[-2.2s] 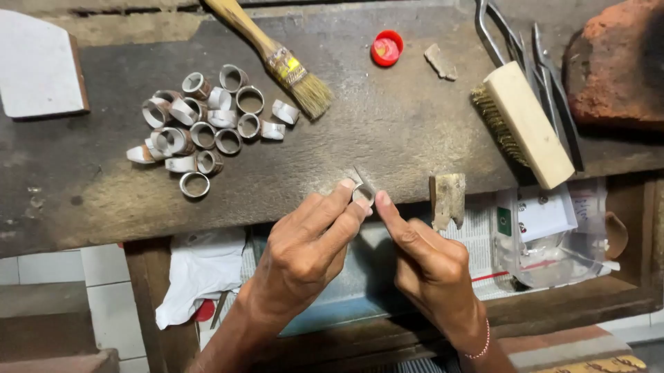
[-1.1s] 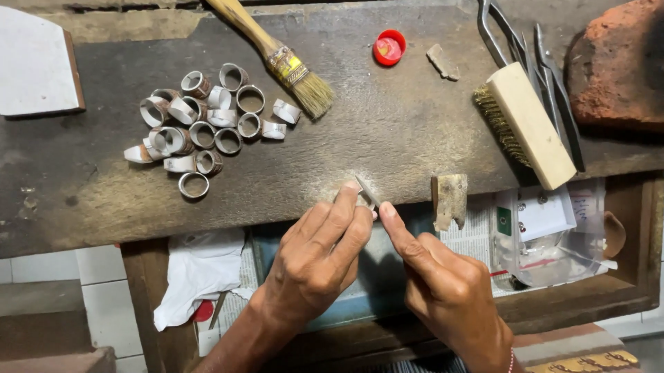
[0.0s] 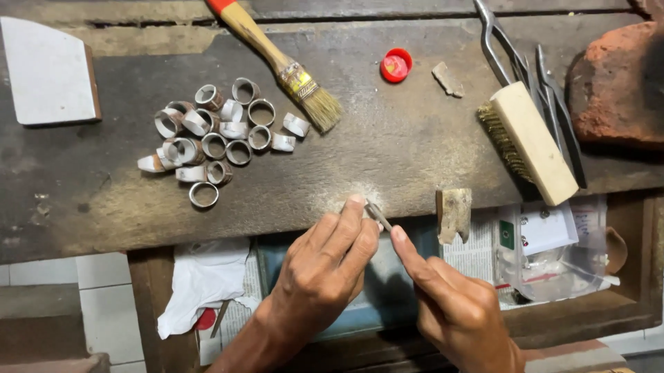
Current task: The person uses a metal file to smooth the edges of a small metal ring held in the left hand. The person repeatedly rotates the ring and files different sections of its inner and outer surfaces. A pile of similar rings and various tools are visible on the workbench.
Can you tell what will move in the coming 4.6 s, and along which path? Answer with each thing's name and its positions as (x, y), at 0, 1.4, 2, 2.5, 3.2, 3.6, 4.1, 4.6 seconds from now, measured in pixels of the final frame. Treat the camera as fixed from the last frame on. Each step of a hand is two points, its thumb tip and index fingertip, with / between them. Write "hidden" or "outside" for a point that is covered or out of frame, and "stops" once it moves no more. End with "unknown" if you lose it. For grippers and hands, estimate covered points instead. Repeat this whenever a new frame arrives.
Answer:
small silver ring: (370, 213) (369, 210) (382, 239) (390, 264) (378, 267) (383, 273) (385, 265) (381, 260)
thin metal file: (382, 219) (371, 202) (363, 209) (365, 213) (395, 228) (399, 242) (402, 258) (389, 244)
left hand: (365, 232)/(372, 222) (360, 233)/(375, 224) (383, 255)/(375, 231) (387, 281)/(396, 254) (376, 280)/(384, 257) (377, 294)/(372, 270) (377, 291)/(380, 256) (391, 278)/(381, 248)
right hand: (423, 270)/(399, 238) (415, 250)/(389, 220) (393, 244)/(399, 208) (397, 245)/(398, 213) (414, 260)/(412, 229) (396, 272)/(411, 243) (395, 280)/(420, 255) (399, 265)/(401, 251)

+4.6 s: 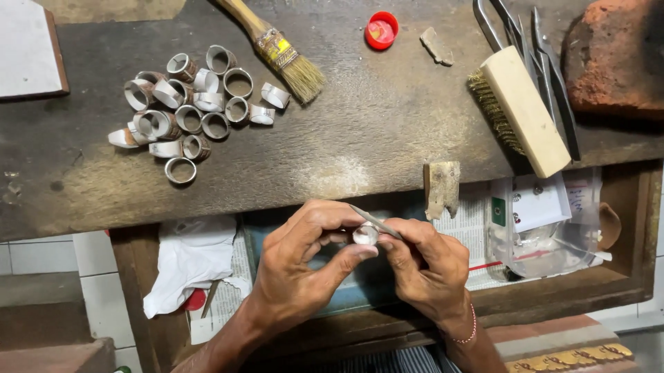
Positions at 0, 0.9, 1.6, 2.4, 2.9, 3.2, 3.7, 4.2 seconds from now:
small silver ring: (365, 235) (348, 220) (352, 222) (367, 229) (375, 237) (376, 237) (375, 239) (364, 228)
thin metal file: (375, 221) (373, 196) (378, 197) (376, 212) (377, 212) (375, 211) (373, 210) (377, 194)
left hand: (373, 252)/(362, 222) (348, 234)/(335, 190) (347, 233)/(338, 190) (371, 247)/(366, 222) (375, 255)/(371, 235) (381, 254)/(374, 238) (375, 247)/(376, 223) (373, 249)/(361, 214)
right hand: (385, 241)/(387, 227) (384, 227)/(385, 210) (390, 228)/(385, 213) (385, 237)/(387, 225) (388, 236)/(392, 221) (388, 234)/(388, 220) (386, 233)/(387, 219) (391, 228)/(386, 208)

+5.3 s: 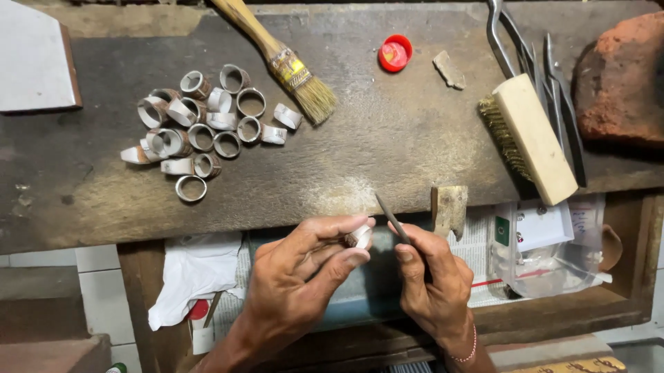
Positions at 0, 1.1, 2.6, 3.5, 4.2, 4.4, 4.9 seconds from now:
small silver ring: (359, 237) (339, 183) (341, 194) (334, 200) stops
thin metal file: (392, 219) (384, 205) (363, 213) (375, 210) (362, 204) (364, 207) (367, 208)
left hand: (362, 259)/(360, 221) (351, 208)/(335, 167) (335, 205)/(346, 175) (337, 210)/(339, 188) (332, 208)/(344, 179) stops
right hand: (404, 250)/(400, 228) (423, 247)/(404, 222) (405, 250)/(377, 222) (415, 258)/(387, 225) (405, 247)/(379, 216) (409, 246)/(380, 218) (412, 245)/(383, 218)

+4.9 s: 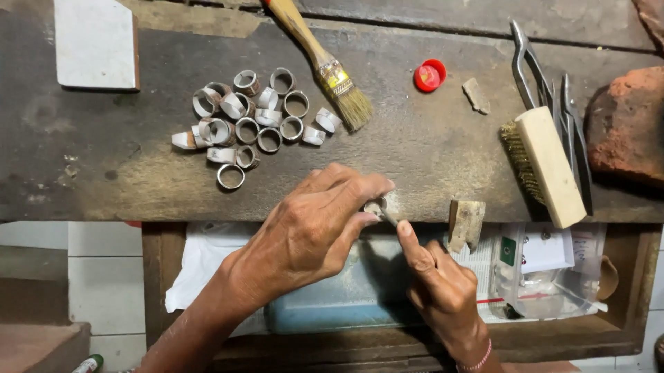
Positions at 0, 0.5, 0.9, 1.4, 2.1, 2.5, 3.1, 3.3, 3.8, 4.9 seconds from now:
small silver ring: (373, 207) (374, 209) (378, 208) (384, 212) (397, 214) (402, 215) (399, 210) (401, 206) (392, 197) (394, 205)
thin metal file: (389, 218) (388, 218) (391, 211) (408, 213) (405, 216) (411, 219) (397, 209) (398, 208) (381, 197) (393, 209)
left hand: (368, 210)/(387, 187) (366, 211)/(386, 189) (372, 212)/(390, 191) (393, 228)/(391, 184) (396, 224)/(394, 215) (404, 231)/(402, 218) (405, 223)/(396, 217) (399, 220)/(400, 212) (395, 222)/(400, 210) (389, 218)/(396, 214)
right hand: (429, 258)/(405, 228) (428, 262)/(404, 231) (425, 252)/(408, 227) (432, 259)/(426, 233) (425, 266)/(427, 233) (435, 265)/(431, 233) (424, 259)/(420, 229) (430, 260)/(419, 226) (427, 253)/(403, 211) (440, 259)/(416, 230)

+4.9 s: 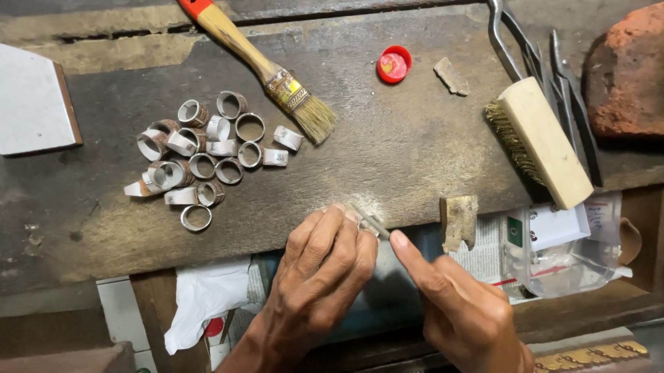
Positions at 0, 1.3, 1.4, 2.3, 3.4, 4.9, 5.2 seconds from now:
small silver ring: (367, 226) (374, 231) (376, 229) (368, 226) (398, 275) (344, 260) (345, 260)
thin metal file: (372, 223) (368, 220) (365, 211) (368, 200) (403, 233) (368, 225) (367, 227)
left hand: (363, 243)/(372, 234) (368, 255)/(374, 240) (367, 262)/(375, 237) (360, 261)/(369, 233) (408, 317)/(384, 276) (358, 282)/(342, 247) (357, 284)/(341, 246)
right hand: (431, 270)/(399, 245) (448, 282)/(402, 240) (432, 258)/(390, 226) (420, 250)/(387, 215) (411, 269)/(405, 251) (385, 253)/(383, 239) (383, 252)/(382, 242)

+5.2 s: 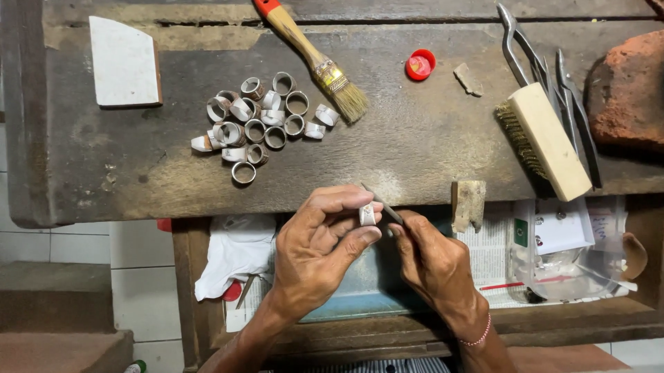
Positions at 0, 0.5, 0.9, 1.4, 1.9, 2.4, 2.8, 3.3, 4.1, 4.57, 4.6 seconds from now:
small silver ring: (367, 214) (368, 213) (362, 206) (361, 190) (362, 186) (362, 182) (366, 184) (368, 181) (365, 183) (362, 186) (360, 186)
thin metal file: (384, 205) (383, 205) (384, 208) (390, 201) (374, 202) (376, 196) (374, 206) (371, 186) (380, 197) (387, 207) (385, 204)
left hand: (375, 237)/(365, 201) (374, 233)/(366, 198) (366, 212)/(368, 195) (367, 203)/(357, 176) (364, 200)/(361, 189) (366, 197)/(360, 196) (365, 197)/(363, 197) (362, 201)/(363, 197) (353, 199)/(360, 204) stops
right hand: (396, 228)/(397, 220) (402, 229)/(398, 215) (407, 237)/(399, 214) (412, 236)/(406, 213) (402, 245)/(393, 215) (417, 237)/(391, 207) (416, 252)/(391, 222) (411, 237)/(388, 202) (414, 245)/(394, 211) (413, 257)/(398, 223) (414, 255)/(398, 222)

